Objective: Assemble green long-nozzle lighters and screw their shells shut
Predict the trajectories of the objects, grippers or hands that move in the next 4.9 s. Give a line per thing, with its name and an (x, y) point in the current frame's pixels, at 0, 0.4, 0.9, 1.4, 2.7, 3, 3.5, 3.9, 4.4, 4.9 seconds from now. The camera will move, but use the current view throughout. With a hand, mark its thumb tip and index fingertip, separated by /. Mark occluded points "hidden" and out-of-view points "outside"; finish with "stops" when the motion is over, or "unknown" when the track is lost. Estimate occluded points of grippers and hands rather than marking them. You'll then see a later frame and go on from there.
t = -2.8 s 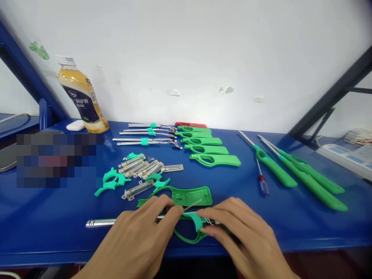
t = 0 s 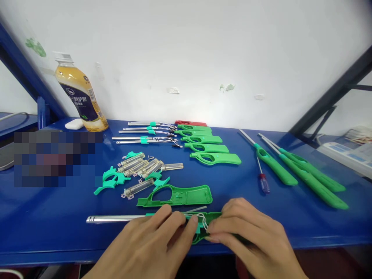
metal nozzle with teal collar and wires: (123, 219) (127, 213) (120, 218) (122, 217) (157, 224) (135, 226) (97, 228) (133, 224) stops
teal trigger: hidden (199, 224) (198, 223) (198, 223) (193, 229) stops
clear gas tank: (173, 167) (173, 167) (173, 167) (173, 167) (173, 167) (173, 167) (173, 167) (173, 167) (169, 168) (180, 168)
right hand: (211, 231)/(210, 237) (207, 229)/(212, 228) (208, 226)/(209, 232) (208, 220)/(210, 230) (212, 236)/(206, 238) (211, 228)/(207, 228) (210, 213)/(199, 206) (208, 197)/(198, 194) (183, 170)/(169, 165) (211, 170)/(178, 158)

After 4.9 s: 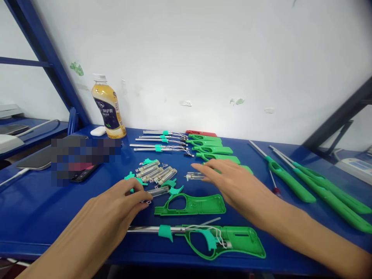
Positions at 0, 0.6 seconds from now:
clear gas tank: (196, 177) (253, 190)
left hand: (144, 196)/(150, 203) (133, 204)/(150, 205)
right hand: (224, 180)/(193, 167) (251, 200)/(250, 190)

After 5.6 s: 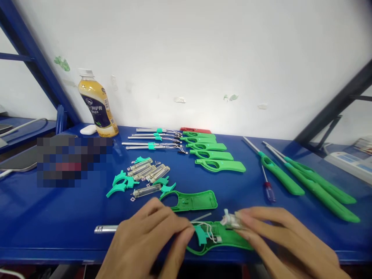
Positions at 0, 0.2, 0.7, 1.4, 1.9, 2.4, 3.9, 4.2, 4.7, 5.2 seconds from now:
green lower shell half: hidden (219, 236) (223, 235) (224, 236) (223, 236) (223, 238) (223, 239) (223, 240) (225, 241) (226, 244)
metal nozzle with teal collar and wires: hidden (128, 229) (133, 228) (133, 227) (134, 228) (134, 227) (134, 227) (135, 227) (137, 228) (138, 228)
clear gas tank: hidden (230, 222) (234, 217) (232, 223) (232, 223) (232, 226) (231, 230) (232, 231) stops

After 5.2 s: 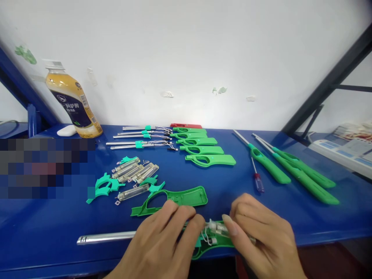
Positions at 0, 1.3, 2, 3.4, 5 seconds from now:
green lower shell half: (214, 241) (212, 235) (213, 236) (214, 237) (204, 237)
green upper shell half: (178, 198) (178, 198) (178, 198) (178, 198) (205, 211)
metal nozzle with teal collar and wires: (118, 236) (112, 236) (123, 223) (126, 218) (97, 222)
teal trigger: (198, 242) (191, 233) (193, 232) (191, 228) (189, 229)
clear gas tank: (222, 229) (225, 218) (221, 221) (224, 227) (223, 226)
left hand: (185, 229)/(202, 221) (185, 243)/(185, 218) (182, 235)/(192, 219) (198, 248)/(205, 227) (130, 233)/(170, 208)
right hand: (225, 213)/(240, 247) (220, 217)/(218, 215) (221, 219)/(214, 220) (223, 227)/(209, 218) (239, 189)/(228, 205)

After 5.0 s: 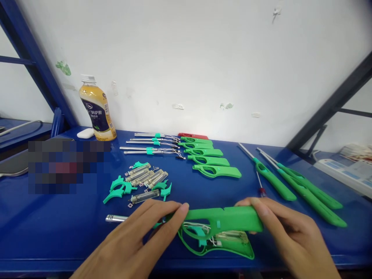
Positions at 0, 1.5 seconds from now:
green upper shell half: (215, 219) (213, 236)
left hand: (146, 233)/(183, 213) (158, 225)/(188, 220)
right hand: (248, 200)/(237, 215) (229, 247)/(221, 225)

